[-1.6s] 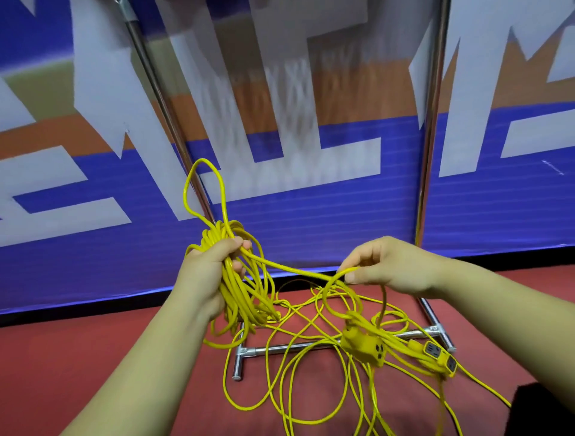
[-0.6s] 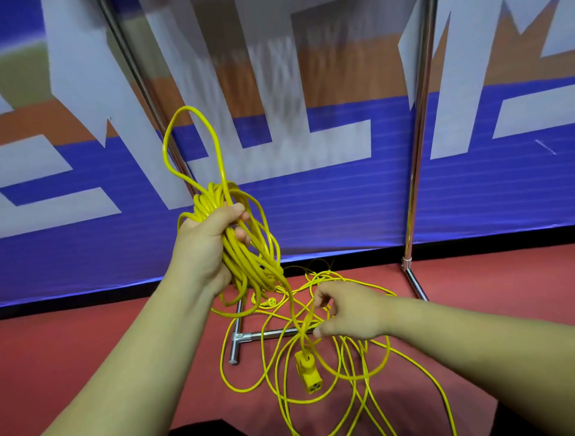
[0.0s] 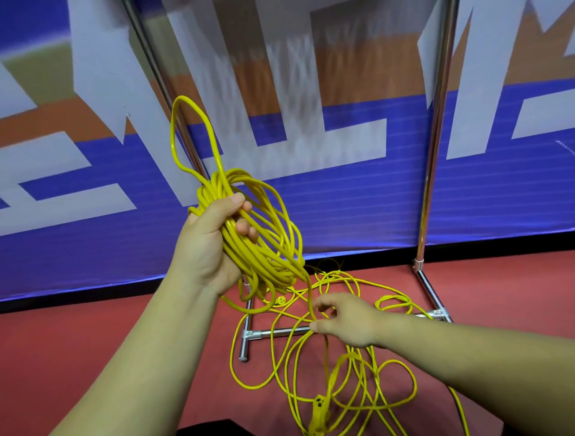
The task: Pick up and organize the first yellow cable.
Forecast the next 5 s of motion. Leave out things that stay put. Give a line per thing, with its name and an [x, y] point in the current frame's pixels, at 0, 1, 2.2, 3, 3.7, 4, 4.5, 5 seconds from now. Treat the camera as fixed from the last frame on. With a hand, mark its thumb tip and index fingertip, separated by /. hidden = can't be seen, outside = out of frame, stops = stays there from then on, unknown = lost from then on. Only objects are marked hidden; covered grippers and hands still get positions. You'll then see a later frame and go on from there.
yellow extension cable with multi-outlet head: [253, 238] [277, 277] [274, 259] [353, 287] [310, 256] [312, 282] [348, 271] [300, 219]
left hand: [243, 194]/[247, 202] [295, 245]/[291, 249] [276, 218]/[280, 232] [377, 263]/[364, 264] [312, 232]/[305, 238] [339, 261]/[335, 256] [372, 257]/[368, 255] [289, 183]/[293, 186]
right hand: [309, 325]/[311, 310] [349, 261]/[340, 233] [346, 284]/[334, 284] [373, 235]/[374, 222] [365, 250]/[363, 240] [348, 209]/[353, 196] [361, 184]/[366, 174] [360, 291]/[366, 274]

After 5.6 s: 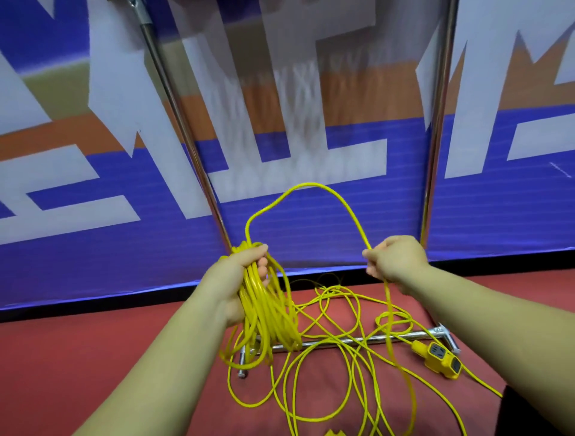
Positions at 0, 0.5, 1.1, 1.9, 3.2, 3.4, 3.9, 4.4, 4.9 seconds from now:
yellow extension cable with multi-outlet head: [261, 301] [264, 274] [277, 270] [311, 282] [251, 282] [295, 285] [355, 301] [314, 254] [268, 253]
left hand: [268, 247]/[269, 255] [258, 224]/[263, 233] [280, 228]/[282, 233] [334, 264]/[329, 265] [262, 249]/[263, 257] [304, 260]/[304, 268] [360, 234]/[369, 258] [295, 225]/[292, 217] [239, 225]/[242, 216]
right hand: [365, 255]/[373, 258] [347, 332]/[318, 325] [392, 316]/[383, 311] [351, 263]/[346, 254] [343, 275]/[337, 275] [341, 239]/[336, 238] [372, 215]/[376, 214] [367, 274]/[371, 268] [315, 318]/[318, 321]

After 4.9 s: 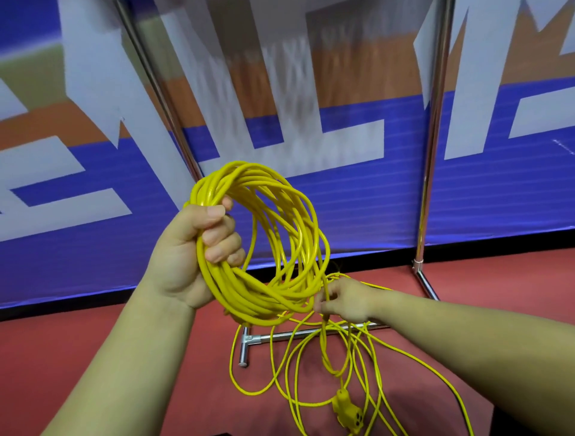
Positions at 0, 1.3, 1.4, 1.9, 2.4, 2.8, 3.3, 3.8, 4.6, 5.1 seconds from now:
yellow extension cable with multi-outlet head: [261, 243] [319, 270] [313, 267] [286, 247] [277, 262] [274, 268] [282, 269] [291, 280] [271, 275] [296, 270]
left hand: [224, 214]/[228, 205] [344, 251]/[337, 251] [335, 242]/[328, 241] [297, 224]/[294, 226] [299, 232]/[297, 236] [295, 234]/[298, 243] [307, 237]/[308, 246] [316, 243]/[315, 256] [285, 231]/[285, 242] [312, 229]/[316, 237]
right hand: [313, 307]/[317, 310] [367, 190]/[391, 200] [366, 198]/[386, 204] [328, 270]/[319, 260] [319, 288]/[319, 289] [336, 264]/[345, 260] [362, 274]/[370, 271] [354, 242]/[345, 236] [364, 240]/[370, 239] [336, 285]/[333, 270]

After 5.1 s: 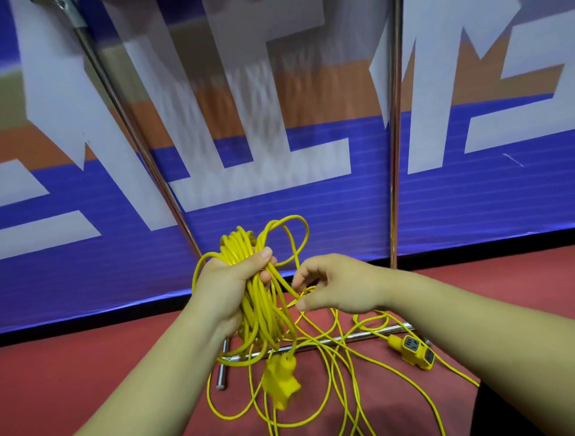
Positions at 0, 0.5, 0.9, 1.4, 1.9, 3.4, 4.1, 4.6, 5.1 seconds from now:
yellow extension cable with multi-outlet head: [256, 292] [245, 293] [260, 296] [270, 295] [241, 300] [257, 319] [230, 294] [243, 281] [221, 276]
left hand: [270, 252]/[275, 258] [261, 259]/[269, 265] [273, 260]/[280, 265] [294, 275]/[295, 280] [259, 271]/[260, 276] [277, 295]/[276, 304] [245, 263]/[248, 271] [254, 253]/[260, 258] [223, 247]/[223, 246]
right hand: [297, 305]/[295, 290] [306, 251]/[309, 253] [293, 290]/[313, 303] [293, 248]/[290, 256] [330, 229]/[328, 241] [333, 219]/[324, 210] [373, 308]/[367, 302] [316, 279]/[312, 275] [320, 293]/[317, 274]

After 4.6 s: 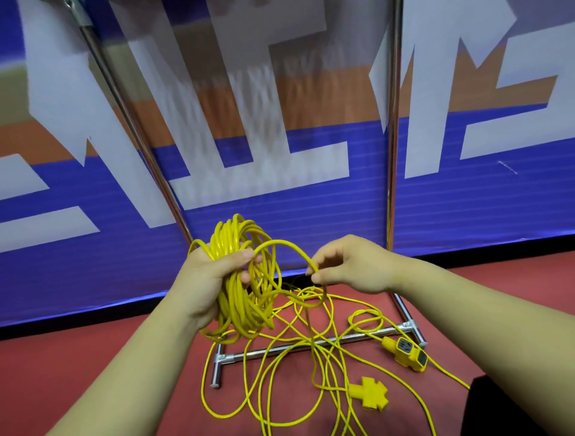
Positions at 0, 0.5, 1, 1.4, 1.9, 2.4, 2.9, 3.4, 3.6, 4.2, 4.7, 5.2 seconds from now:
yellow extension cable with multi-outlet head: [241, 279] [220, 273] [230, 267] [221, 290] [262, 303] [273, 285] [265, 272] [225, 263] [207, 264] [191, 280] [238, 299] [281, 314]
left hand: [252, 251]/[258, 256] [223, 244]/[222, 243] [207, 251]/[222, 244] [229, 273]/[223, 271] [272, 275]/[266, 288] [289, 269]/[295, 256] [266, 248]/[275, 243] [198, 233]/[216, 222] [184, 229]/[190, 231] [184, 233]/[184, 242] [264, 273]/[272, 284] [297, 288]/[302, 292]
right hand: [312, 278]/[309, 275] [316, 292]/[313, 274] [289, 305]/[289, 299] [290, 254]/[293, 259] [313, 225]/[309, 227] [312, 220]/[324, 211] [302, 264]/[305, 261] [281, 310]/[293, 294] [298, 253]/[305, 250] unknown

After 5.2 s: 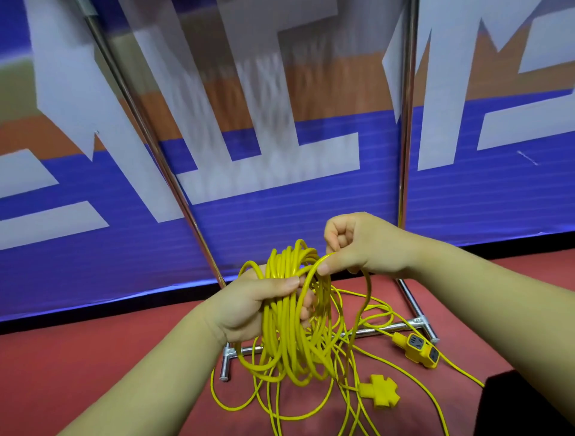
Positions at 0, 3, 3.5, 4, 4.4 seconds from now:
yellow extension cable with multi-outlet head: [292, 310] [217, 284] [237, 266] [241, 282] [248, 283]
left hand: [309, 285]/[313, 288] [203, 240]/[202, 249] unknown
right hand: [319, 275]/[337, 251] [334, 263]/[341, 262] [330, 314]/[332, 321] [301, 309]/[296, 311] [327, 298]/[303, 298]

